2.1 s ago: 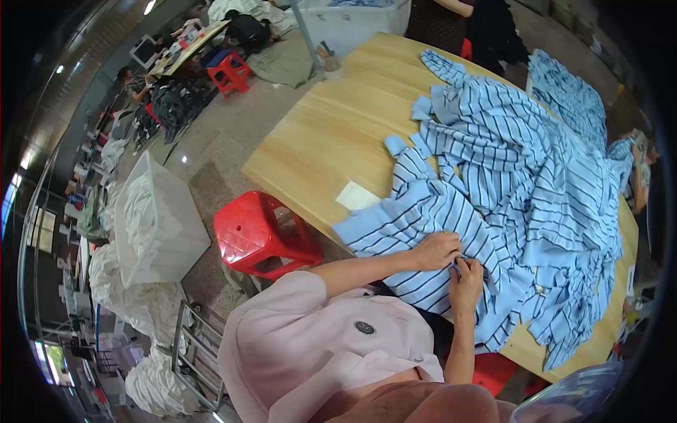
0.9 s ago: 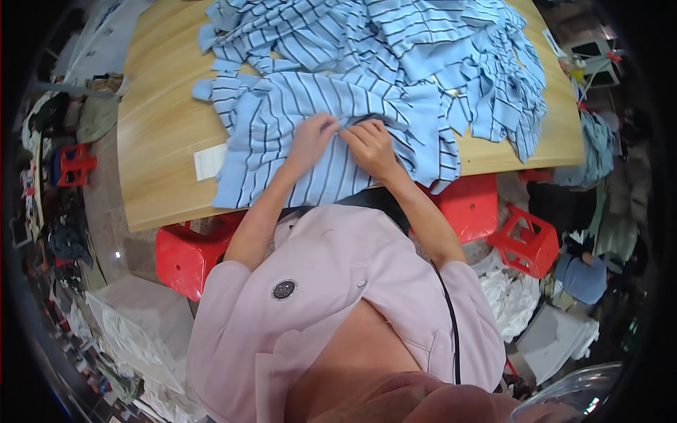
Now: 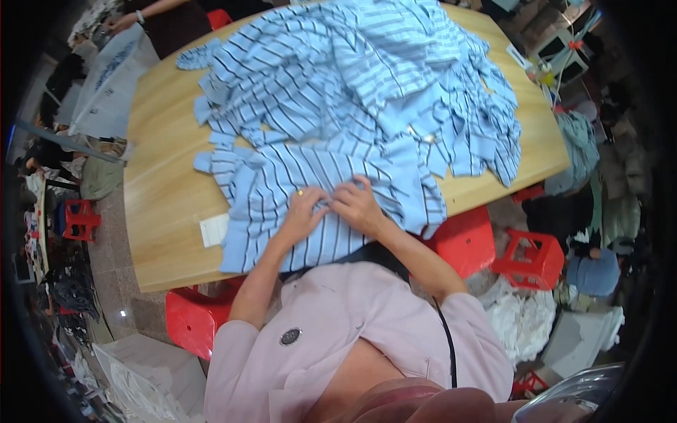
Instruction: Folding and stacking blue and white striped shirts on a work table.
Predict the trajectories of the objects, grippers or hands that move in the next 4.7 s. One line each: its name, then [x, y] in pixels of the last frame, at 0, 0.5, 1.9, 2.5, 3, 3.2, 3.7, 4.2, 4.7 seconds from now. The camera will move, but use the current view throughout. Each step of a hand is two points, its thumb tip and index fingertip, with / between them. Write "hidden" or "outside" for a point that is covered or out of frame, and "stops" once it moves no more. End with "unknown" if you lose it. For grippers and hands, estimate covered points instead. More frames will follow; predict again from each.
left hand: [326, 208]/[325, 201] [329, 208]/[328, 202] [350, 203]/[347, 200] [356, 197]/[352, 195] [349, 200]/[347, 198] [346, 205]/[346, 201] [349, 210]/[349, 203] [343, 203]/[344, 201] [341, 204]/[342, 200]
right hand: [337, 209]/[335, 206] [340, 205]/[335, 199] [360, 213]/[358, 203] [360, 207]/[359, 203] [360, 214]/[356, 207] [357, 217]/[355, 211] [360, 213]/[354, 208] [354, 203]/[357, 203] [352, 204]/[356, 203]

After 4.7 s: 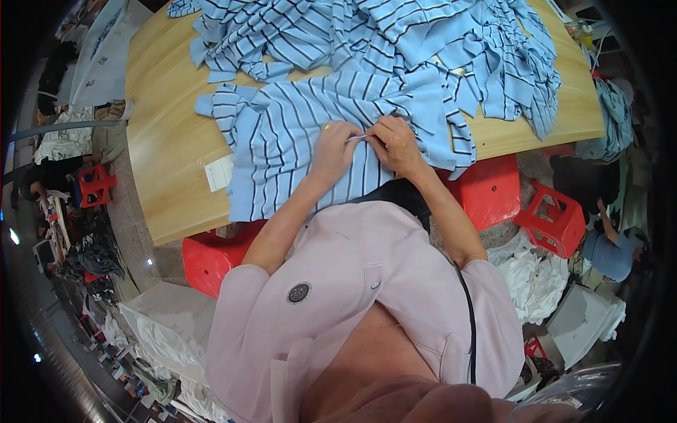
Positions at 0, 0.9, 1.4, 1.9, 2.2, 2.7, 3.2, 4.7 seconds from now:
light blue striped polo shirt: [317, 127] [319, 127] [324, 127] [333, 123] [335, 127] [328, 130] [318, 128] [316, 119]
left hand: [358, 140]/[358, 137] [354, 140]/[359, 133] [362, 153]/[357, 151] [362, 135]/[366, 127] [364, 129]/[364, 124] [369, 139]/[369, 134] [373, 137]/[370, 134] [385, 129]/[380, 125]
right hand: [371, 141]/[374, 140] [388, 129]/[376, 111] [408, 127]/[407, 123] [422, 128]/[426, 99] [430, 112]/[430, 103] [396, 165]/[398, 150] [380, 150]/[376, 141] [389, 139]/[386, 136]

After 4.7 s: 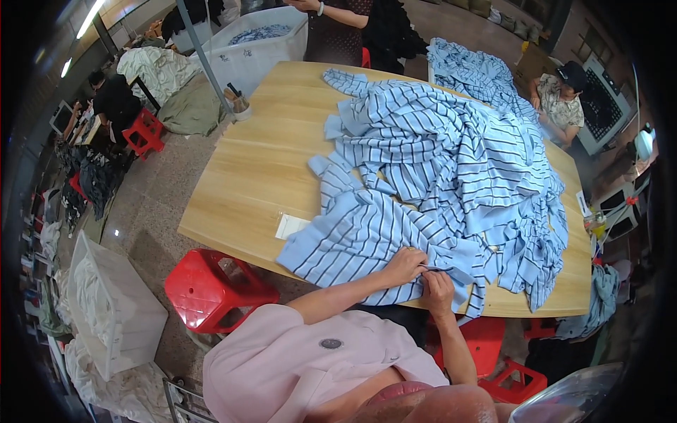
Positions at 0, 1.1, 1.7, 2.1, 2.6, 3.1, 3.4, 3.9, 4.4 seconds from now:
light blue striped polo shirt: [381, 238] [371, 244] [379, 240] [379, 240] [382, 241] [390, 249] [392, 250] [395, 248] [388, 242]
left hand: [424, 270]/[422, 265] [419, 275]/[418, 272] [422, 277]/[423, 272] [424, 271]/[425, 270] [416, 271]/[419, 269] [402, 280]/[411, 277] [406, 283]/[408, 278] [426, 274]/[429, 272] [420, 273]/[421, 271]
right hand: [425, 278]/[426, 275] [421, 277]/[424, 279] [426, 277]/[430, 273] [430, 277]/[434, 277] [434, 280]/[441, 277] [421, 294]/[426, 285] [416, 292]/[423, 282] [426, 289]/[425, 282] [425, 287]/[427, 282]

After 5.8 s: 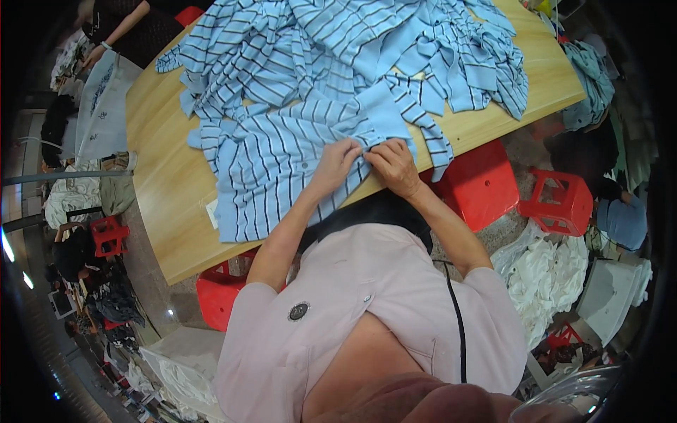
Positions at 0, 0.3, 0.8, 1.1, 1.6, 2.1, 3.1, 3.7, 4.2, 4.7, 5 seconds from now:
left hand: [359, 149]/[357, 150] [359, 152]/[358, 152] [362, 161]/[361, 155] [364, 158]/[362, 152] [356, 152]/[357, 150] [359, 156]/[361, 151] [374, 145]/[371, 144] [367, 140]/[368, 142] [369, 141]/[372, 142] [369, 138]/[372, 140] [374, 144]/[374, 147]
right hand: [374, 164]/[369, 155] [374, 163]/[368, 154] [372, 162]/[369, 159] [371, 158]/[364, 149] [370, 152]/[371, 149] [369, 156]/[372, 151] [389, 163]/[385, 154] [381, 157]/[377, 150] [385, 156]/[383, 149] [383, 154]/[384, 149] [384, 161]/[380, 154]

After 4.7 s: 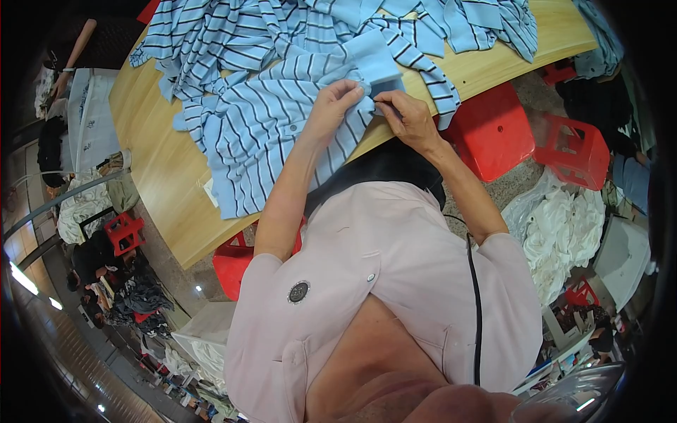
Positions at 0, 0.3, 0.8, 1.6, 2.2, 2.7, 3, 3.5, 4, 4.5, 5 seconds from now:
light blue striped polo shirt: [286, 119] [286, 122] [284, 121] [287, 118] [283, 118] [282, 119] [286, 121] [287, 123] [279, 135] [347, 138] [327, 148]
left hand: [363, 90]/[366, 91] [369, 96]/[370, 99] [368, 103]/[367, 104] [373, 113]/[375, 106] [378, 112]/[376, 106] [375, 109]/[374, 106] [374, 109]/[372, 107] [371, 140]/[377, 117] [323, 147]/[304, 130] [342, 142]/[340, 117] [255, 127]/[265, 119]
right hand: [381, 106]/[380, 100] [383, 113]/[376, 107] [390, 111]/[382, 106] [385, 116]/[384, 112] [383, 112]/[383, 101] [383, 108]/[384, 102] [384, 105]/[387, 104] [397, 111]/[390, 107] [415, 91]/[404, 87] [415, 185]/[393, 88] [366, 181]/[340, 140]

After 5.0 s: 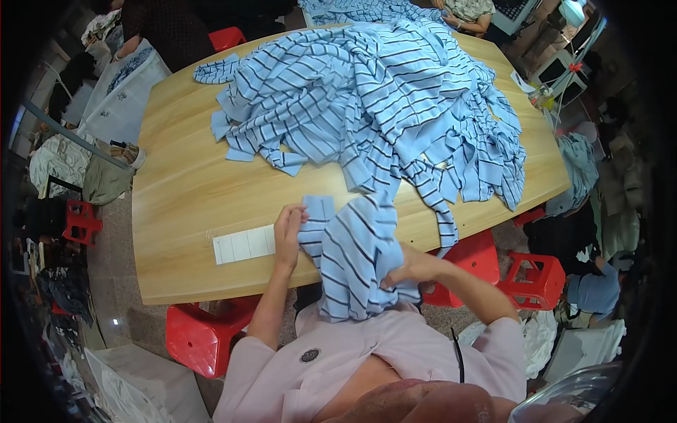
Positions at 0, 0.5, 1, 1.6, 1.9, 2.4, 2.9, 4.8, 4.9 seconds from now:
light blue striped polo shirt: [407, 85] [407, 85] [407, 85] [447, 98] [486, 116] [379, 214] [353, 241] [308, 276] [308, 275]
left hand: [297, 211]/[304, 207] [299, 228]/[284, 211] [336, 165]/[326, 139] [385, 112]/[382, 103] [380, 94]/[379, 95] [271, 258]/[271, 256] [349, 275]/[337, 268] [278, 171]/[252, 149] [276, 169]/[253, 152]
right hand: [385, 288]/[367, 250] [383, 6]/outside [386, 212]/[395, 187] [403, 197]/[414, 182] [397, 198]/[419, 179] [401, 222]/[398, 208] [373, 230]/[380, 213] [316, 328]/[316, 324] [317, 327]/[317, 323]

